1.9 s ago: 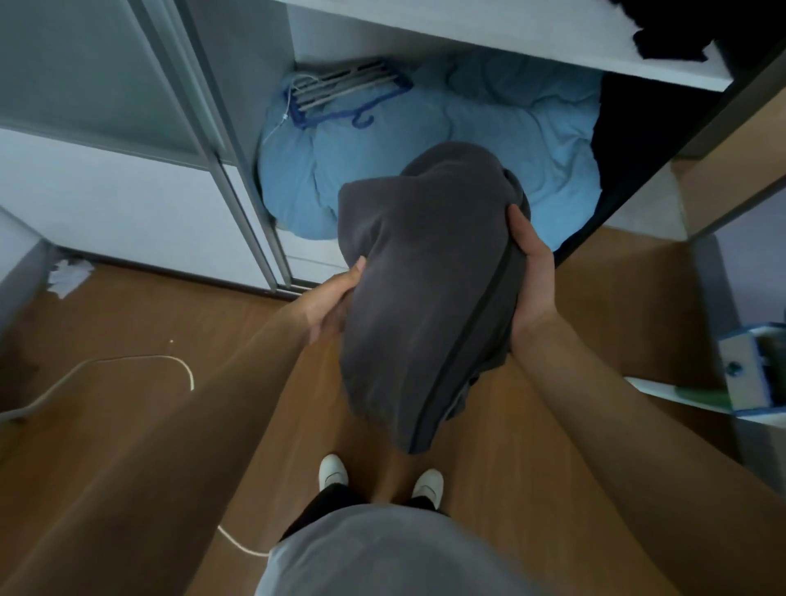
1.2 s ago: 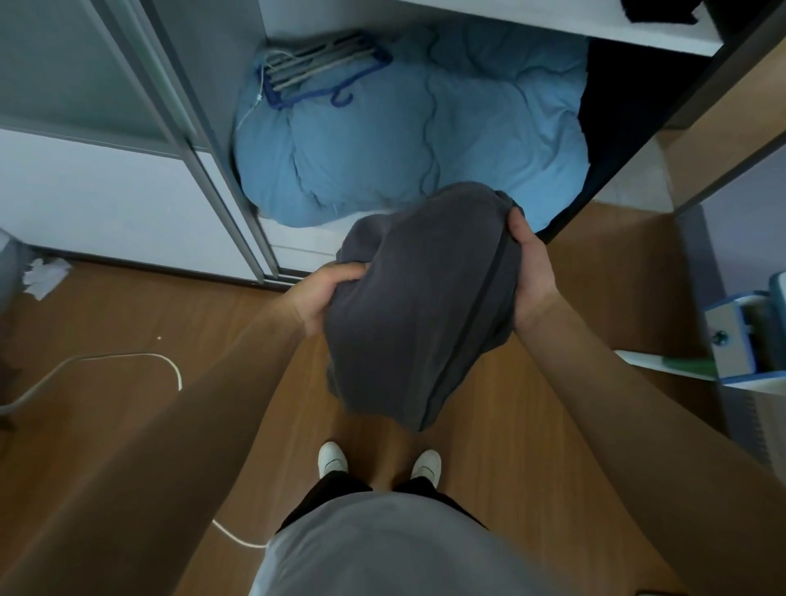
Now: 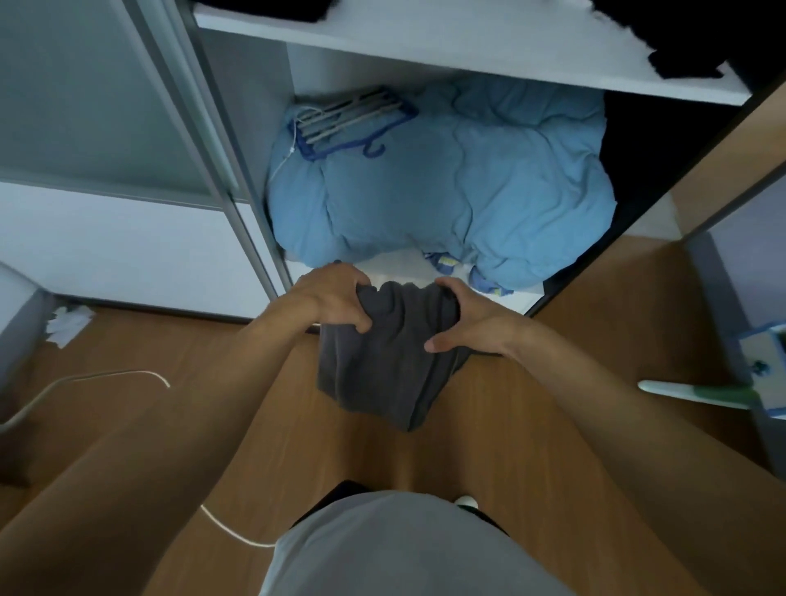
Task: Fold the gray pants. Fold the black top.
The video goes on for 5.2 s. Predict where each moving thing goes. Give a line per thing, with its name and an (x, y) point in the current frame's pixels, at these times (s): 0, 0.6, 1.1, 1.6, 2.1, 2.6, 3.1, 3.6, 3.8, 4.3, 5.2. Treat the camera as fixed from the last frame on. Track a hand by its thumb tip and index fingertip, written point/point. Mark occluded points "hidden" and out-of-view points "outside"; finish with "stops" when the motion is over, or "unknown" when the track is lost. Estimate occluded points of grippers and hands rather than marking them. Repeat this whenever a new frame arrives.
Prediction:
gray pants: (395, 350) (397, 329) (408, 262) outside outside outside outside outside outside outside outside
black top with small white logo: (673, 31) (673, 31) (673, 31) (673, 31) (673, 31) (673, 31) (673, 31) (673, 31) (673, 31) (673, 31) outside
left hand: (366, 329)/(367, 306) (364, 326)/(384, 241) (390, 245)/(394, 223) (466, 23)/outside outside outside outside outside outside outside outside
right hand: (423, 349)/(432, 287) (416, 298)/(426, 269) (459, 249)/(449, 277) outside outside outside outside outside outside outside outside

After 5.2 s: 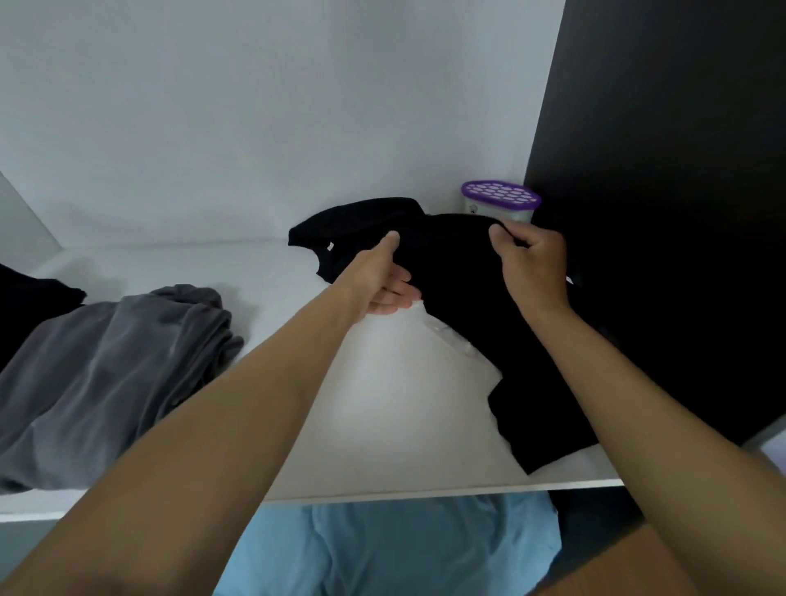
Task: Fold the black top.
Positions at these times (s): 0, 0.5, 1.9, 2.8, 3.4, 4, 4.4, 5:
black top with small white logo: (467, 283) (432, 339) outside outside outside outside outside outside
left hand: (396, 234)/(411, 282) (360, 266)/(381, 242) outside outside unknown
right hand: (495, 230)/(487, 241) (449, 232)/(442, 246) outside unknown

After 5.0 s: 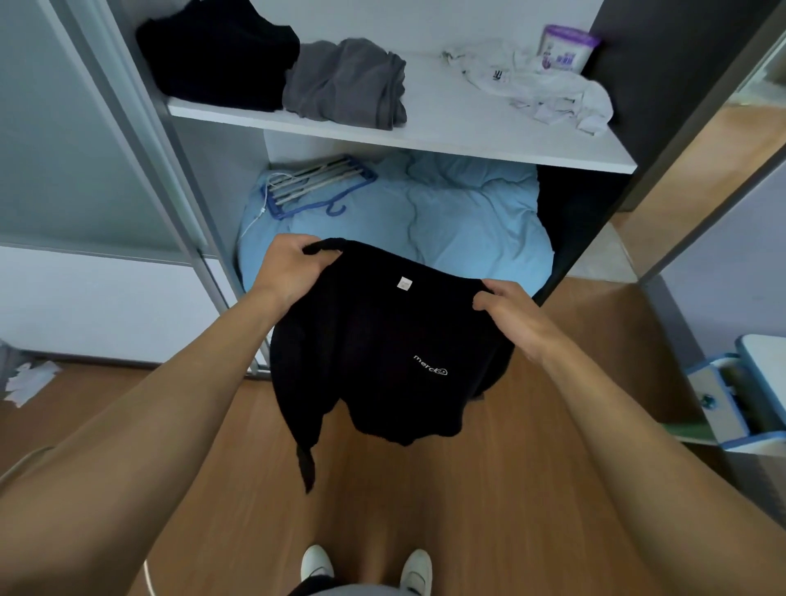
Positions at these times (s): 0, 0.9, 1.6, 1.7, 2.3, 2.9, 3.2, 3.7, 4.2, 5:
black top with small white logo: (387, 344) (397, 349) (393, 370) (391, 370) (392, 376) (408, 372) (424, 363) (421, 359) (399, 367) (403, 344)
left hand: (342, 249)/(337, 258) (351, 273)/(343, 284) (419, 275)/(416, 293) (415, 274)/(413, 289) (404, 301)/(434, 288) (386, 292)/(381, 279) (395, 299)/(392, 285) (382, 344)/(398, 344) (347, 327)/(365, 326) (340, 286)/(354, 294)
right hand: (472, 303)/(466, 311) (491, 290)/(482, 300) (421, 276)/(410, 289) (423, 283)/(409, 290) (417, 289)/(441, 270) (399, 265)/(416, 275) (402, 245)/(414, 260) (398, 249)/(403, 254) (401, 249)/(413, 261) (461, 282)/(448, 287)

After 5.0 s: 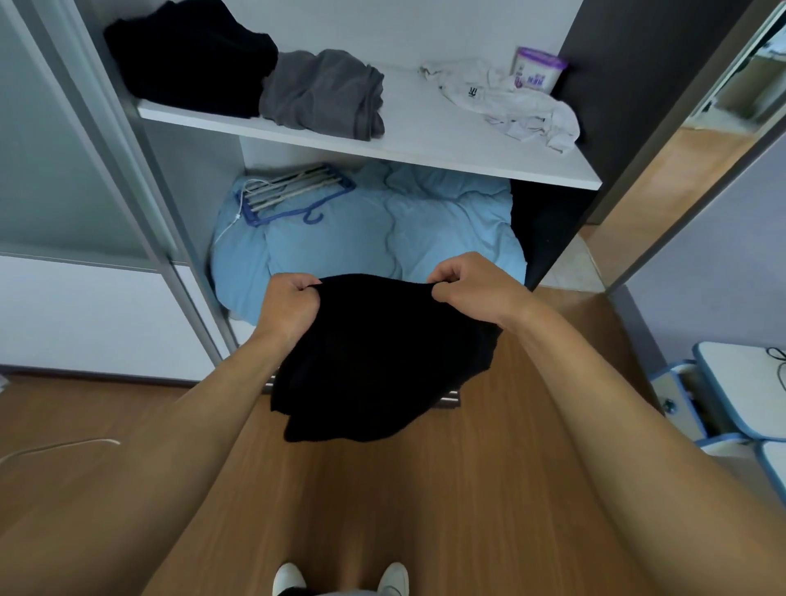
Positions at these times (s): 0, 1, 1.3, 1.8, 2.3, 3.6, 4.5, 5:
black top with small white logo: (378, 354) (357, 361) (369, 376) (379, 403) (392, 397) (344, 381) (358, 415) (360, 369)
left hand: (315, 296)/(330, 304) (304, 303)/(302, 318) (312, 328)/(319, 332) (291, 339)/(306, 344) (345, 328)/(352, 311) (334, 308)/(342, 318) (337, 336)/(346, 339) (335, 304)/(337, 319)
right hand: (436, 292)/(423, 297) (403, 292)/(389, 298) (367, 320)/(374, 328) (383, 353)/(374, 358) (354, 331)/(356, 339) (382, 355)/(381, 359) (386, 324)/(377, 332) (409, 325)/(400, 332)

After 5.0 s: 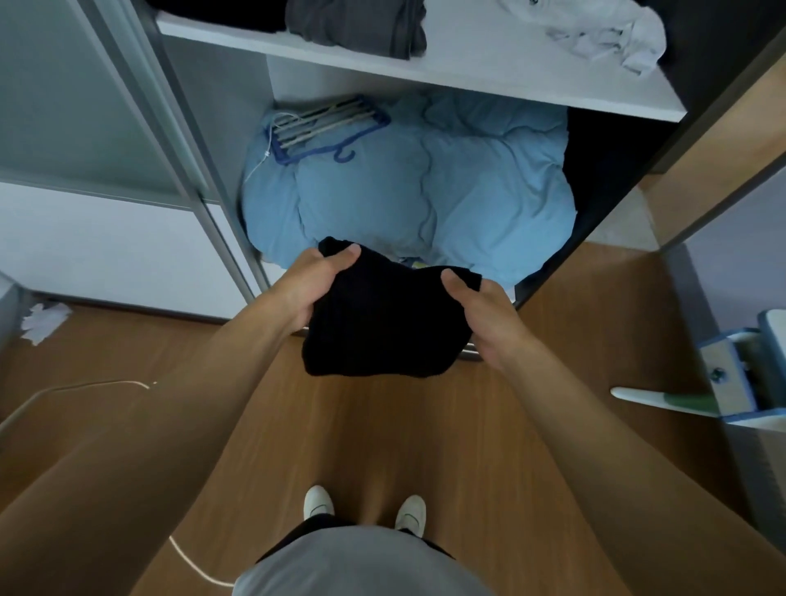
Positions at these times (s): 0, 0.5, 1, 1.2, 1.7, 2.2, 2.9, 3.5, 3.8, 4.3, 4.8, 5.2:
black top with small white logo: (388, 315) (381, 343) (383, 336) (390, 339) (394, 322) (396, 322) (438, 324) (371, 334) (371, 350) (311, 292) (306, 144) outside
left hand: (364, 245)/(365, 261) (360, 264)/(354, 264) (372, 303)/(375, 265) (354, 312)/(365, 269) (351, 291)/(350, 265) (327, 274)/(350, 244) (401, 287)/(413, 291) (301, 245)/(342, 280) (313, 317)/(309, 283) (264, 275)/(270, 215) (236, 113)/(220, 117) outside
right hand: (443, 271)/(432, 278) (444, 290)/(441, 289) (423, 342)/(424, 322) (439, 316)/(429, 309) (439, 290)/(449, 287) (437, 260)/(436, 265) (505, 243)/(479, 250) (425, 295)/(416, 293) (412, 296)/(413, 300) (372, 295)/(372, 256) (382, 89)/(375, 78) outside

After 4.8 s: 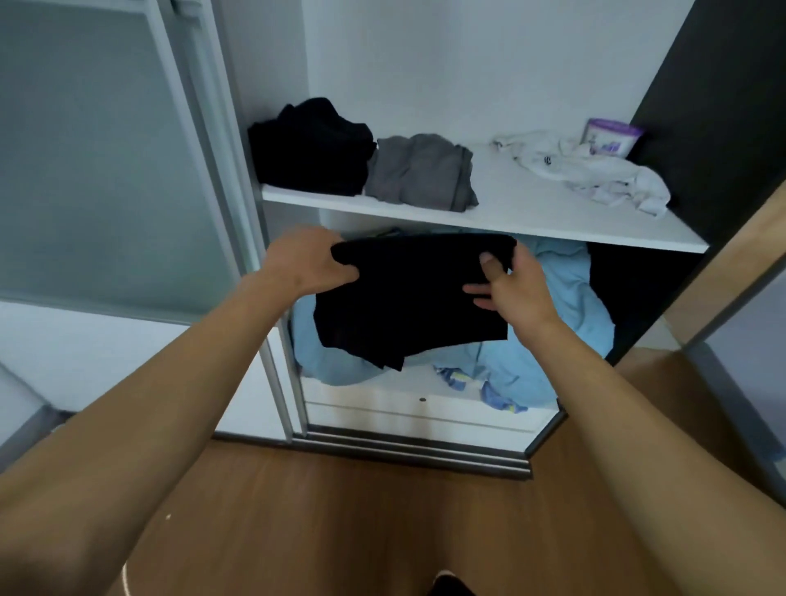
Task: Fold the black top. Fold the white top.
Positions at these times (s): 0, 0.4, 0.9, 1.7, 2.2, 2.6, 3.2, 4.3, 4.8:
black top with small white logo: (411, 292) (436, 149) (427, 160) stops
white top with black lettering: (587, 170) (587, 170) (587, 170) (587, 170) (587, 170) (587, 170) (581, 205) (510, 322) (517, 370)
left hand: (355, 271)/(339, 274) (371, 138)/(381, 120) (391, 142)/(392, 145) (421, 146)/(414, 137) (522, 166)/(530, 172) (567, 189)/(572, 193) (582, 198)/(574, 199) (478, 319)/(469, 269) (559, 273)/(556, 280)
right hand: (483, 252)/(481, 246) (506, 141)/(507, 124) (487, 175)/(468, 163) (452, 155)/(454, 143) (588, 187)/(591, 177) (615, 193)/(640, 186) (611, 246)/(609, 249) (554, 279)/(539, 268) (560, 334)/(553, 290)

